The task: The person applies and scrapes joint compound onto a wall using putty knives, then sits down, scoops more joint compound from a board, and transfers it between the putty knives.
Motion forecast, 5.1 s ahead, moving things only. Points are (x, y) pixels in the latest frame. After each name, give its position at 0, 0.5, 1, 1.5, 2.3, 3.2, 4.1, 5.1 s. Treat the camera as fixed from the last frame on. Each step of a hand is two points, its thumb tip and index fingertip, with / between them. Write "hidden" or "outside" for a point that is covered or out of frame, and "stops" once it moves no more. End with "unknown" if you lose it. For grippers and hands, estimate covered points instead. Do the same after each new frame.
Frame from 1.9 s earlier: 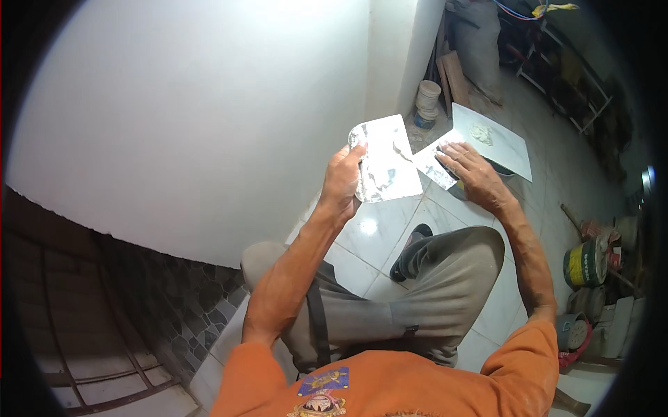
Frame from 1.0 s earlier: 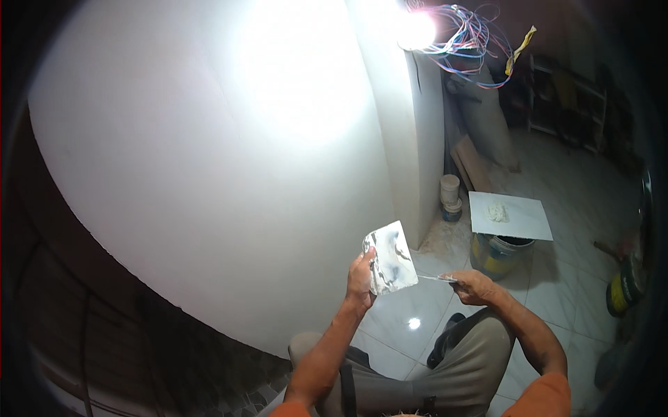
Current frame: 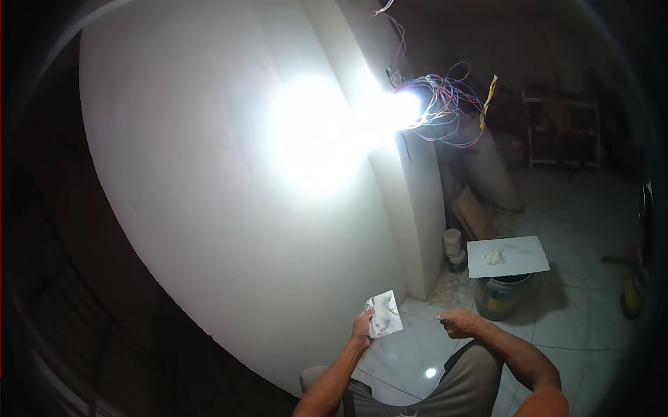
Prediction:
wide metal putty knife with rounded grip corners: (383, 314) (383, 310) (399, 306) (409, 313) (410, 312) (415, 310) (400, 296) (405, 305)
rectangular steel putty knife with dark smears: (434, 318) (436, 316) (459, 319) (466, 286) (463, 283) (449, 278) (456, 289) (456, 288)
left hand: (372, 308)/(382, 307) (372, 302)/(384, 302) (388, 297)/(399, 297) (398, 300)/(407, 301) (400, 300)/(408, 303) (404, 301)/(412, 304) (385, 289)/(396, 290) (392, 296)/(400, 298)
right hand: (446, 324)/(435, 320) (456, 326)/(447, 321) (466, 329)/(460, 317) (478, 295)/(470, 283) (478, 290)/(470, 283) (452, 281)/(456, 284) (464, 297)/(457, 287) (469, 287)/(465, 282)

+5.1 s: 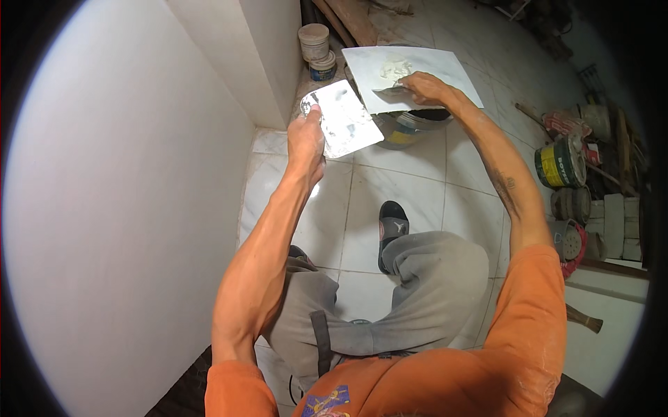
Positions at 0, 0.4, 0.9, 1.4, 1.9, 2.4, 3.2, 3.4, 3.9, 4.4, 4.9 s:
rectangular steel putty knife with dark smears: (395, 94) (408, 104) (411, 77) (405, 118) (400, 85) (418, 98) (396, 117) (415, 104) (397, 82) (415, 100) (405, 74)
right hand: (416, 96)/(408, 88) (431, 102)/(426, 99) (426, 98)/(412, 80) (431, 130)/(410, 113) (420, 99)/(410, 88) (434, 102)/(434, 98) (420, 134)/(396, 112) (432, 117)/(415, 98) (420, 95)/(411, 88) (433, 97)/(430, 94) (422, 102)/(407, 76)

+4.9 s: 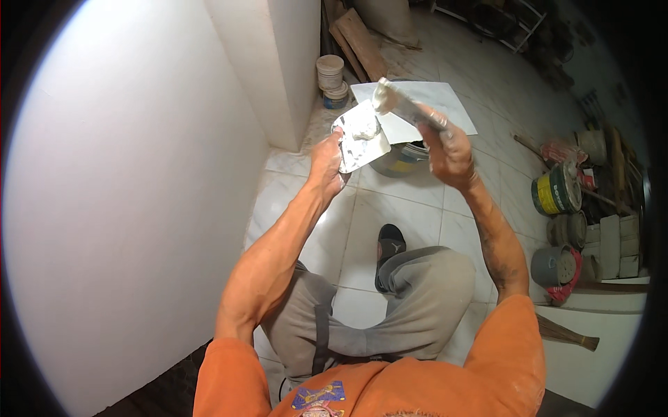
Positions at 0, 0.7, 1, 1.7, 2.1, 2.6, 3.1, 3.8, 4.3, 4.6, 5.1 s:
wide metal putty knife with rounded grip corners: (360, 136) (363, 139) (349, 140) (351, 145) (351, 144) (352, 143) (352, 143) (351, 144) (350, 144) (346, 142) (342, 141)
rectangular steel putty knife with dark smears: (409, 107) (406, 133) (425, 104) (398, 86) (397, 81) (393, 93) (404, 108) (439, 102) (414, 108) (412, 117) (406, 121)
left hand: (339, 127)/(351, 130) (338, 127)/(351, 129) (325, 127)/(339, 128) (328, 129)/(341, 135) (329, 128)/(343, 134) (330, 127)/(343, 134) (330, 128)/(343, 140) (328, 128)/(342, 140) (330, 133)/(339, 144) (327, 134)/(337, 144) (323, 131)/(332, 132)
right hand: (422, 130)/(411, 109) (420, 147)/(404, 128) (439, 117)/(433, 106) (410, 92)/(404, 82) (412, 84)/(402, 81) (408, 90)/(400, 86) (421, 103)/(408, 100) (446, 94)/(444, 92) (422, 103)/(415, 98) (421, 110)/(417, 106) (417, 113)/(414, 107)

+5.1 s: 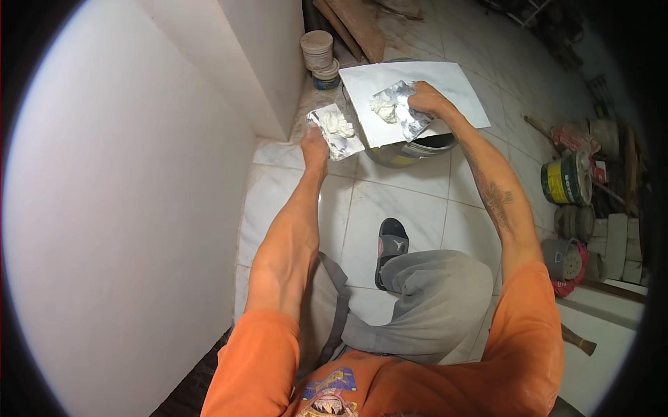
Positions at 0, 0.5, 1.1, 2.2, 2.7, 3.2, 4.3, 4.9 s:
wide metal putty knife with rounded grip corners: (335, 132) (338, 132) (329, 126) (359, 197) (354, 197) (340, 191) (347, 198) (329, 183)
rectangular steel putty knife with dark smears: (403, 109) (380, 110) (354, 101) (431, 214) (411, 187) (426, 153) (471, 160) (428, 162)
left hand: (314, 124)/(325, 124) (319, 125)/(329, 124) (304, 122)/(316, 115) (324, 172)/(355, 159) (318, 176)/(347, 155) (296, 184)/(321, 157) (307, 186)/(335, 170) (284, 174)/(314, 156)
right hand: (414, 101)/(412, 94) (395, 100)/(389, 96) (360, 89)/(351, 79) (450, 222)/(463, 231) (421, 216)/(425, 203) (436, 177)/(429, 163) (464, 181)/(464, 175) (433, 194)/(434, 170)

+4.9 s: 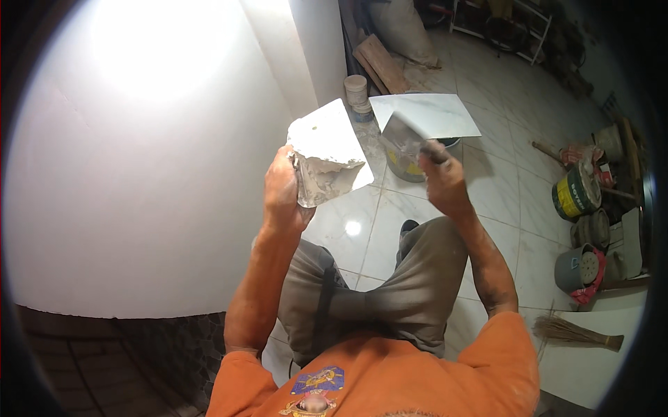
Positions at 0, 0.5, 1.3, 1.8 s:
wide metal putty knife with rounded grip corners: (329, 153) (349, 181) (321, 162) (317, 157)
rectangular steel putty knife with dark smears: (410, 143) (387, 132) (423, 118) (384, 164)
left hand: (296, 143)/(318, 133) (326, 162)/(348, 154) (294, 150)/(318, 143) (290, 146)/(314, 137)
right hand: (419, 172)/(415, 147) (399, 113)/(384, 123) (423, 154)/(420, 146) (396, 175)/(386, 156)

